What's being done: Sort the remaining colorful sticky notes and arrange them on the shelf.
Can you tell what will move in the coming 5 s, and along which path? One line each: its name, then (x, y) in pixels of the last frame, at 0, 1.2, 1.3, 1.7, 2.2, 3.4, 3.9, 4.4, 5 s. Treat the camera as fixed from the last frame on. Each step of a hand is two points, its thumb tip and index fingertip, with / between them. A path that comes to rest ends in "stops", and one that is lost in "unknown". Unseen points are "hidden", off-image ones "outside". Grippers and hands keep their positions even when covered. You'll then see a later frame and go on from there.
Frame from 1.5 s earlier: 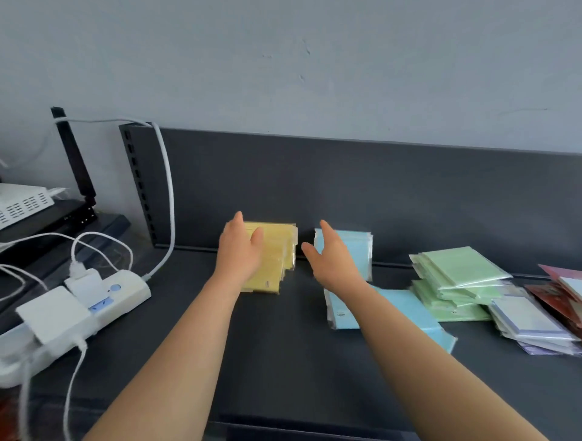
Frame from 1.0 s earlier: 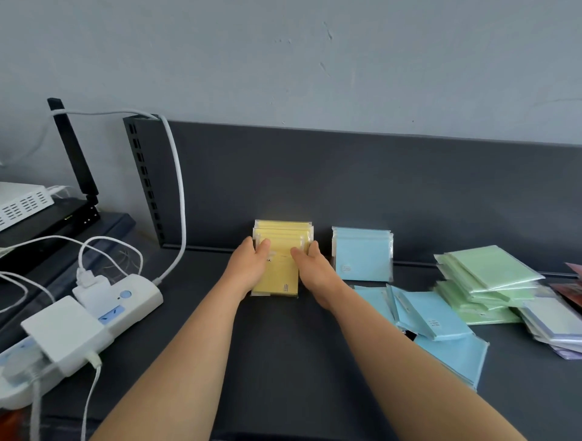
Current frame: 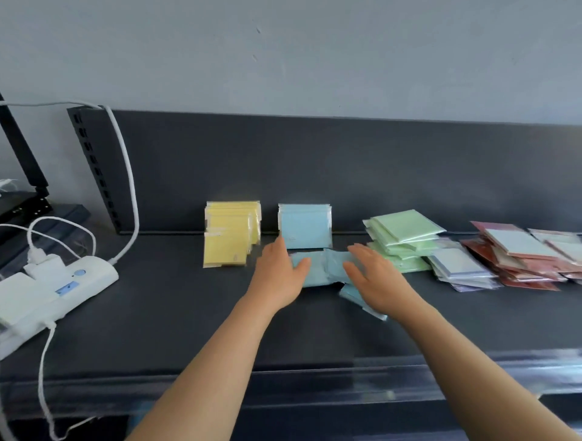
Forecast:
square blue sticky note pack: (341, 266) (358, 289) (367, 289) (384, 288) (360, 283) (318, 228) (310, 237) (318, 238) (318, 238)
square blue sticky note pack: (316, 267) (316, 267) (324, 294) (306, 288) (311, 287) (314, 208) (309, 218) hidden hidden
left hand: (309, 255)/(293, 238) (295, 268)/(274, 251) (318, 278)/(294, 257) (298, 283)/(284, 264) (296, 259)/(298, 259) (296, 226)/(293, 212) (294, 242)/(291, 239) (327, 257)/(316, 228) (363, 308)/(350, 275)
right hand: (345, 262)/(346, 251) (366, 288)/(368, 268) (376, 284)/(377, 265) (395, 282)/(402, 264) (364, 265)/(365, 259) (328, 226)/(330, 223) (325, 242)/(325, 245) (348, 267)/(360, 260) (376, 288)/(377, 272)

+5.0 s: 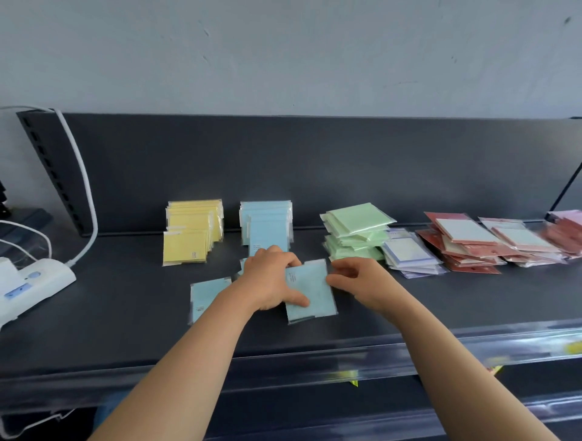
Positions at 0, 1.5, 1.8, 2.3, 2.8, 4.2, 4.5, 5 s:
square blue sticky note packs: (310, 291) (225, 256) stops
small blue sticky note pack: (208, 297) (198, 306) (201, 301) (217, 297) (200, 286) (219, 260) (216, 267) (234, 274)
small blue sticky note packs: hidden (268, 290) (275, 294) (278, 297) (276, 288) (277, 272) (287, 267) (279, 270)
left hand: (311, 298)/(303, 267) (218, 317)/(205, 288) (216, 308)/(207, 265) (224, 295)/(224, 280) (209, 288)/(208, 263) (234, 254)/(236, 245) (236, 253)/(239, 253) (246, 261)/(253, 256)
right hand: (326, 279)/(330, 264) (264, 286)/(268, 264) (278, 296)/(275, 272) (280, 297)/(284, 284) (280, 292)/(284, 275) (278, 272)/(277, 264) (289, 269)/(286, 256) (279, 268)/(272, 253)

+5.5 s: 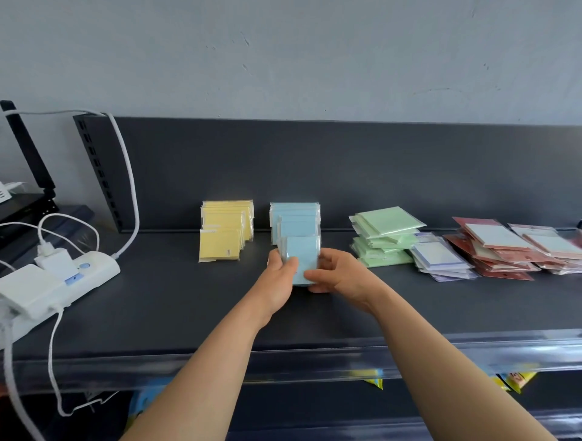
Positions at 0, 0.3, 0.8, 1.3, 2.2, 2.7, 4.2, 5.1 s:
small blue sticky note pack: (293, 257) (295, 271) (288, 280) (300, 251) (297, 241) (297, 241) (303, 242) (303, 242)
small blue sticky note packs: (302, 259) (303, 271) (290, 273) (301, 253) (298, 245) (298, 243) (302, 247) (302, 247)
large green sticky note packs: (390, 221) (390, 221) (390, 221) (390, 221) (390, 221) (390, 221) (390, 221) (344, 231)
left hand: (295, 257)/(290, 247) (294, 254)/(291, 254) (286, 266)/(265, 259) (295, 252)/(286, 240) (294, 254)/(279, 235) (297, 248)/(267, 224) (366, 223)/(353, 219) (334, 236)/(324, 224)
right hand: (305, 275)/(300, 258) (313, 276)/(301, 264) (296, 272)/(307, 265) (307, 264)/(311, 250) (303, 255)/(307, 234) (300, 259)/(313, 238) (414, 224)/(418, 214) (388, 235)/(393, 220)

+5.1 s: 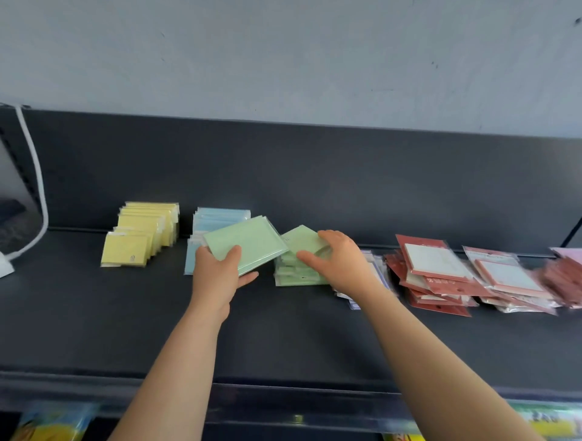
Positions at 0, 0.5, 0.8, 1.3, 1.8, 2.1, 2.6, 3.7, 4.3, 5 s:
large green sticky note packs: (246, 245) (230, 241) (237, 248) (233, 252) (233, 259) (228, 255) (216, 251) (207, 235) (217, 224) (216, 218)
square green sticky note pack: (304, 242) (277, 265) (267, 297) (247, 308) stops
large green sticky note pack: hidden (304, 247) (304, 247) (303, 249) (274, 250) (258, 258) (237, 257) (228, 239) (235, 229) (235, 223)
square green sticky note pack: hidden hidden hidden hidden hidden (306, 251) (314, 244) (301, 307) (299, 317) (299, 317)
large green sticky note pack: hidden hidden hidden hidden hidden hidden hidden (289, 260) (311, 270) (308, 241)
left hand: (236, 248)/(231, 235) (219, 247)/(212, 236) (225, 252)/(218, 238) (220, 257)/(214, 245) (233, 250)/(231, 250) (241, 259)/(231, 251) (213, 256)/(210, 251) (203, 241)/(198, 233) (213, 229)/(208, 222) (212, 223)/(207, 216)
right hand: (300, 251)/(318, 235) (306, 291)/(314, 249) (310, 327)/(307, 278) (316, 267)/(317, 244) (300, 267)/(293, 251) (320, 264)/(314, 238) (331, 257)/(329, 256) (293, 276)/(300, 259) (323, 277)/(318, 253) (328, 233)/(325, 234)

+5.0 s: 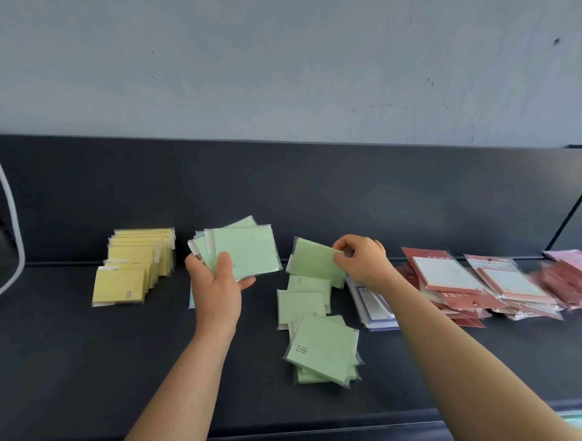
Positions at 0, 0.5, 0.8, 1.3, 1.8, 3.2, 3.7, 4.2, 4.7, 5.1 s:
large green sticky note packs: (226, 247) (228, 250) (228, 255) (261, 249) (291, 252) (303, 246) (301, 248) (301, 248) (293, 249) (292, 249)
large green sticky note pack: (246, 251) (244, 256) (244, 261) (270, 250) (299, 255) hidden hidden hidden hidden hidden
large green sticky note pack: (317, 261) (307, 245) (307, 244) (299, 245) (313, 263) (304, 255) (302, 257) (302, 257) (295, 258) (293, 259)
left hand: (220, 252)/(214, 245) (223, 259)/(214, 246) (223, 263)/(213, 249) (265, 253)/(256, 247) (291, 264)/(282, 255) (281, 252)/(278, 238) (280, 256)/(281, 249) (282, 257)/(279, 250) (273, 258)/(270, 251) (278, 247)/(262, 223)
right hand: (337, 252)/(334, 253) (327, 250)/(327, 248) (330, 249)/(326, 249) (302, 262)/(305, 272) (318, 260)/(318, 233) (324, 253)/(321, 239) (318, 260)/(320, 254) (317, 264)/(322, 258) (311, 264)/(317, 259) (316, 256)/(330, 246)

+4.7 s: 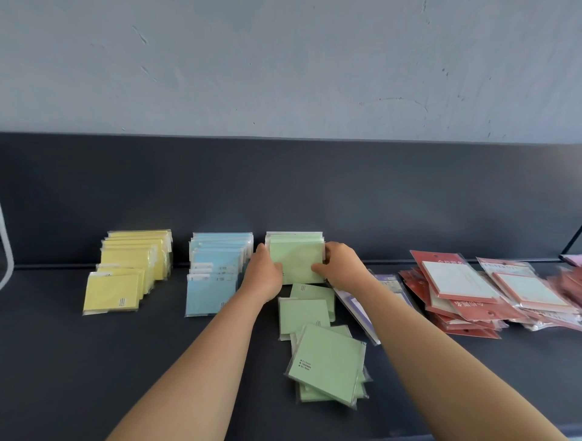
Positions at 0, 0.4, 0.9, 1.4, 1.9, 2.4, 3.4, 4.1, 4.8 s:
square green sticky note pack: (324, 394) (324, 394) (324, 394) (324, 394) (324, 394) (324, 394) (324, 394) (316, 344) (244, 291)
square green sticky note pack: (327, 363) (327, 363) (327, 363) (316, 378) (328, 351) (363, 342) (279, 333) (268, 332) (233, 293)
square green sticky note pack: hidden hidden (320, 396) (320, 396) (320, 396) (316, 392) (263, 342) (254, 341) (224, 297)
small green sticky note pack: (303, 314) (303, 314) (303, 314) (255, 341) (254, 376) (214, 406) stops
left hand: (275, 261)/(272, 253) (279, 250)/(263, 225) (306, 317)/(296, 293) (243, 333)/(238, 307) (269, 334)/(262, 304) (314, 387)/(289, 337) (262, 321)/(260, 307) (254, 318)/(260, 309) (229, 288)/(217, 279)
right hand: (314, 267)/(320, 262) (320, 260)/(334, 248) (324, 341)/(328, 298) (313, 386)/(326, 337) (328, 337)/(344, 339) (369, 321)/(368, 306) (333, 360)/(342, 327) (325, 351)/(322, 324) (320, 308)/(321, 302)

